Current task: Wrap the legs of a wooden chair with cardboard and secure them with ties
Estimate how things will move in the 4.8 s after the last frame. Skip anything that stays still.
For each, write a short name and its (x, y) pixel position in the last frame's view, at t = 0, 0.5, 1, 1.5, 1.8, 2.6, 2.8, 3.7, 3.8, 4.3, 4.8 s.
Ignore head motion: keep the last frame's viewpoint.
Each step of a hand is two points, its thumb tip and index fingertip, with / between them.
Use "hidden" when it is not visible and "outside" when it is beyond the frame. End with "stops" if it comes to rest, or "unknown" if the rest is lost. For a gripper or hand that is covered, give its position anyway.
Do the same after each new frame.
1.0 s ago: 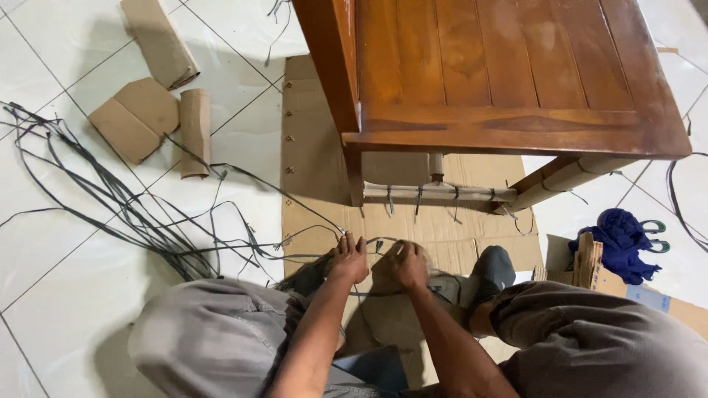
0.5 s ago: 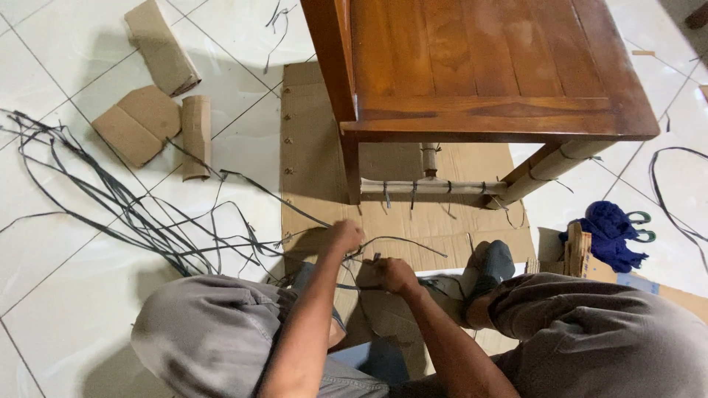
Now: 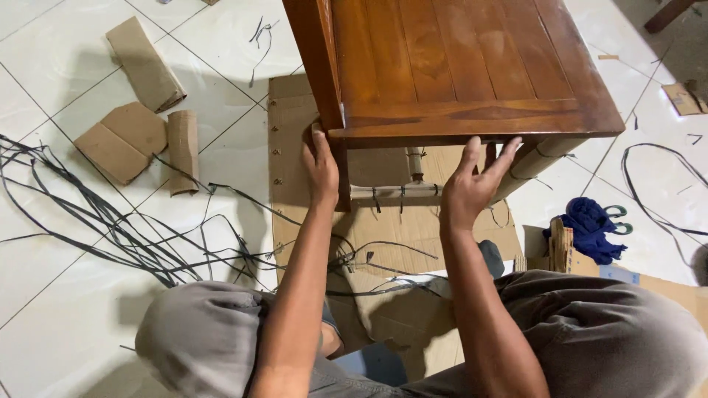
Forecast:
wooden chair: (448, 77) (459, 55) (435, 45) (427, 47) (414, 53) (424, 61) stops
large flat cardboard sheet: (387, 188) (398, 170) (371, 167) (368, 162) (362, 174) (388, 165) stops
folded corrugated cardboard strip: (559, 247) (559, 247) (559, 247) (559, 247) (559, 247) (559, 247) (559, 247) (560, 260) (555, 261) (563, 245) (561, 208)
left hand: (318, 115)/(305, 127) (356, 110)/(344, 111) (374, 120)/(385, 119) (384, 141)/(374, 149) (386, 168)/(384, 172) (425, 219)/(424, 221) (450, 234)/(450, 240) (457, 251)/(456, 251) (457, 252)/(456, 251) (461, 247)/(461, 246) (523, 224)/(509, 197)
right hand: (476, 137)/(519, 137) (501, 88)/(548, 90) (498, 54)/(547, 49) (505, 61)/(548, 47) (505, 66)/(540, 51) (459, 239)/(458, 238) (477, 247)/(474, 246) (538, 290)/(544, 292) (536, 294)/(537, 295) (554, 285)/(555, 287) (551, 243)/(547, 240)

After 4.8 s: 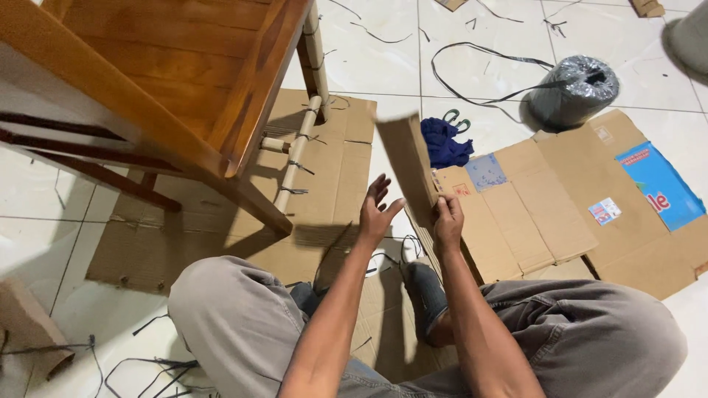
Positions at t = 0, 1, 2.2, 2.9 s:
folded corrugated cardboard strip: (418, 182) (320, 226) (271, 231) (268, 240)
left hand: (406, 201)/(385, 177) (341, 239)/(306, 223) (294, 234)/(264, 220) (292, 229)/(248, 218)
right hand: (442, 199)/(436, 197) (350, 236)/(343, 225) (277, 236)/(289, 204) (273, 241)/(288, 202)

